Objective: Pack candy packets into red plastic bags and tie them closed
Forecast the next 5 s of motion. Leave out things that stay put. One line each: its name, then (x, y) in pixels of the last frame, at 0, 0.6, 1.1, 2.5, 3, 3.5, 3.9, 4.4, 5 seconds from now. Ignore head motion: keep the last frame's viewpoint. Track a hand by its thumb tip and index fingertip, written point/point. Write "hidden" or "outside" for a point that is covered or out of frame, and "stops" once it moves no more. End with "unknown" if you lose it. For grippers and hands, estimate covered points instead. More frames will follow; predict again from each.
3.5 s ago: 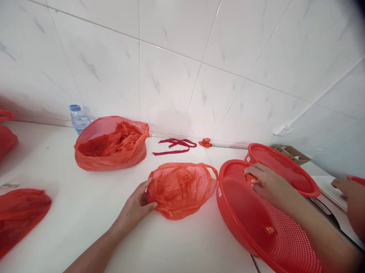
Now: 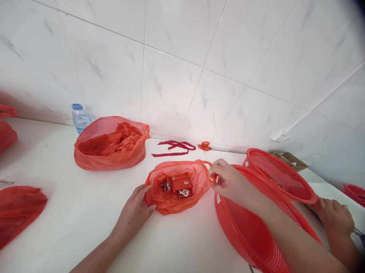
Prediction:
red plastic mesh basket: (265, 227) (270, 228) hidden (264, 191) stops
left hand: (151, 202)/(152, 186) (152, 200)/(150, 183) (149, 194)/(142, 178) (139, 209)/(144, 178) (153, 170)/(157, 166) (162, 165)/(162, 168) (168, 171)/(167, 168) (161, 162)/(163, 172) (179, 182)/(172, 159)
right hand: (215, 183)/(212, 182) (247, 255)/(228, 222) unknown

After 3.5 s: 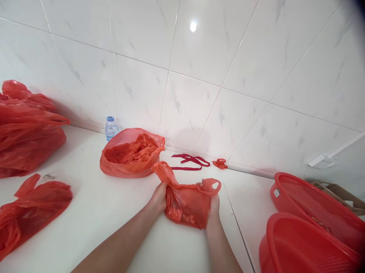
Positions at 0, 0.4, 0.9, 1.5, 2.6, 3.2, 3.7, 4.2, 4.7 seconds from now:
red plastic bag: (188, 203) (186, 206) (185, 211) (186, 215) (184, 216) (186, 215) (193, 218) (136, 226) (63, 215)
left hand: (174, 180)/(174, 183) (179, 188)/(179, 184) (173, 176)/(174, 187) (190, 202)/(184, 175) (182, 198)/(182, 199) outside (201, 251)/(202, 211) (128, 238)/(126, 237) (89, 228)/(88, 212)
right hand: (206, 185)/(202, 187) (199, 185)/(195, 183) (207, 180)/(189, 183) (189, 183)/(187, 192) (191, 192)/(188, 186) (198, 187)/(195, 184) (201, 183)/(200, 178) (197, 187)/(196, 184) (197, 187)/(196, 184)

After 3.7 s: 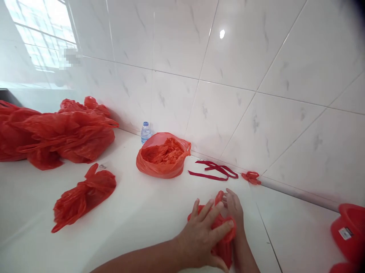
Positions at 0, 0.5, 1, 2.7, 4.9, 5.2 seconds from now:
red plastic bag: (218, 231) (161, 223) (109, 198) (95, 191) stops
red plastic bag: hidden hidden hidden (167, 132) (210, 199) (205, 206)
left hand: (227, 272)/(228, 226) (155, 231)/(154, 230) (127, 213)/(127, 199) (167, 130)/(164, 130) (203, 183)/(202, 181) (204, 187)/(205, 181)
right hand: (228, 195)/(226, 189) (223, 197)/(221, 194) (222, 198)/(221, 195) (223, 197)/(220, 194) (219, 204)/(219, 204) (223, 200)/(214, 201)

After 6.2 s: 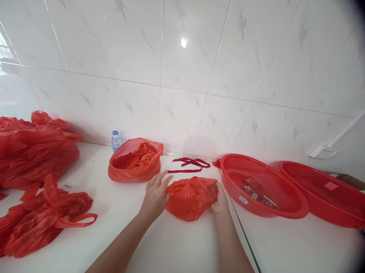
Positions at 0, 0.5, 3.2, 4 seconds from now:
red plastic bag: (190, 197) (187, 199) (191, 221) (190, 232)
left hand: (165, 193)/(173, 177) (174, 198)/(175, 205) (176, 235)/(180, 237) (164, 215)/(164, 203)
right hand: (214, 180)/(206, 180) (207, 183)/(212, 172) (203, 220)/(193, 215) (247, 205)/(243, 193)

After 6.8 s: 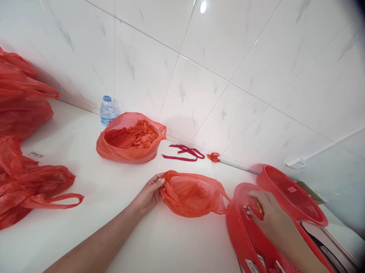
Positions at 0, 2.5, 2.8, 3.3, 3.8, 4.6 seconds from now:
red and gold candy packet: (258, 208) (188, 188) (188, 188) hidden hidden hidden
red candy packet with white label: (278, 266) (256, 235) (254, 221) (189, 191) stops
left hand: (165, 180)/(169, 175) (167, 182)/(169, 177) (166, 182)/(169, 177) (166, 181)/(169, 177) (166, 181)/(168, 177) (177, 177)/(176, 173)
right hand: (245, 206)/(244, 194) (257, 232)/(261, 235) (248, 219)/(252, 218) (206, 192)/(206, 183) (217, 208)/(214, 205) (221, 201)/(221, 208)

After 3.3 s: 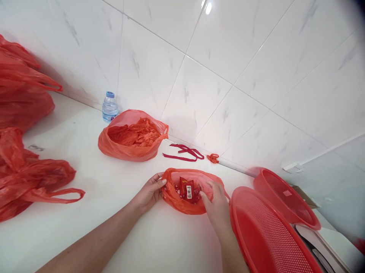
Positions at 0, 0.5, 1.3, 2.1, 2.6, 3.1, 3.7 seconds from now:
red plastic bag: (190, 191) (192, 192) (197, 192) (227, 208) (202, 193) (205, 213) (177, 208)
left hand: (167, 180)/(169, 175) (167, 180)/(169, 176) (179, 176)/(177, 172) (209, 155)/(201, 135) (179, 192)/(174, 157) (189, 180)/(188, 184) (171, 169)/(174, 176)
right hand: (206, 191)/(206, 183) (216, 208)/(212, 205) (220, 201)/(219, 208) (275, 212)/(266, 195) (237, 209)/(244, 195) (239, 199)/(231, 198) (208, 178)/(201, 176)

